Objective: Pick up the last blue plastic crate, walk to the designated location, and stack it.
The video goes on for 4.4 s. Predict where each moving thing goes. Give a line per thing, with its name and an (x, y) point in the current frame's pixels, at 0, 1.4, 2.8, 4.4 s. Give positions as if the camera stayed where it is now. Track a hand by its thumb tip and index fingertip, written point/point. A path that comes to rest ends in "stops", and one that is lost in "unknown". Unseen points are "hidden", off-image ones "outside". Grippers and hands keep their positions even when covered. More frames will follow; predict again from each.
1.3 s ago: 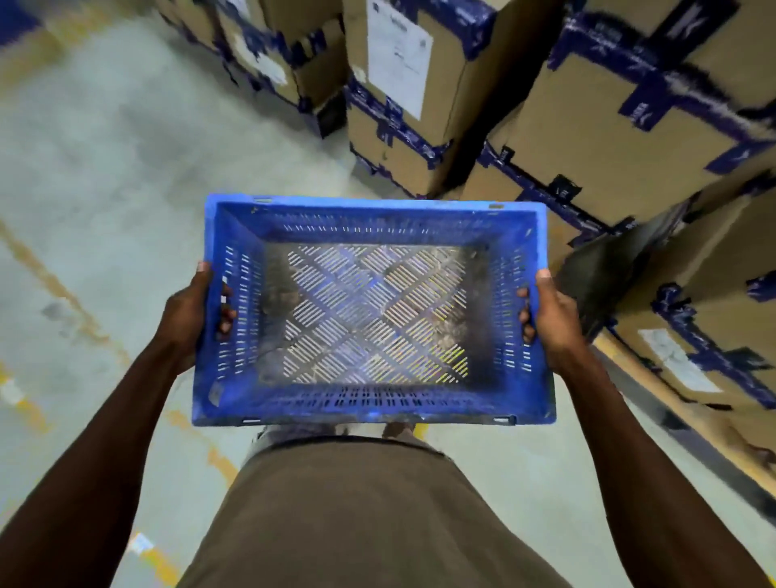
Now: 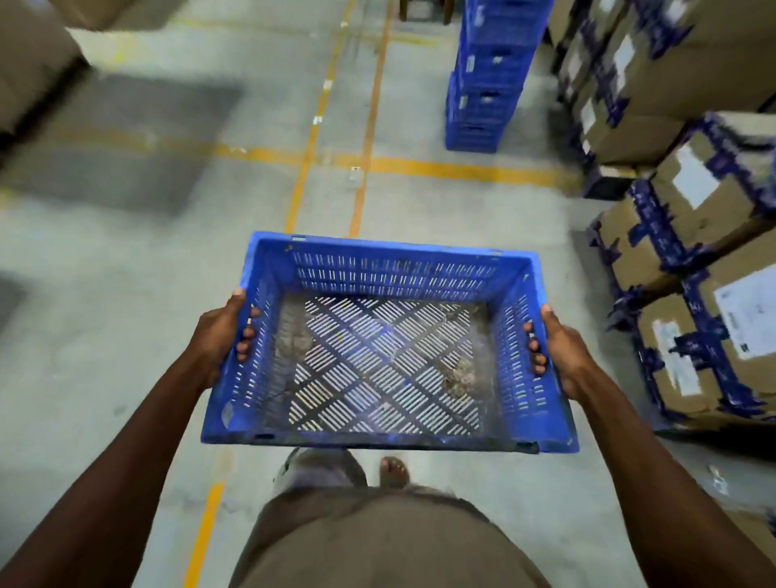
blue perforated plastic crate: (388, 347) outside outside outside
left hand: (245, 286)/(259, 314) outside outside outside
right hand: (543, 304)/(527, 329) outside outside outside

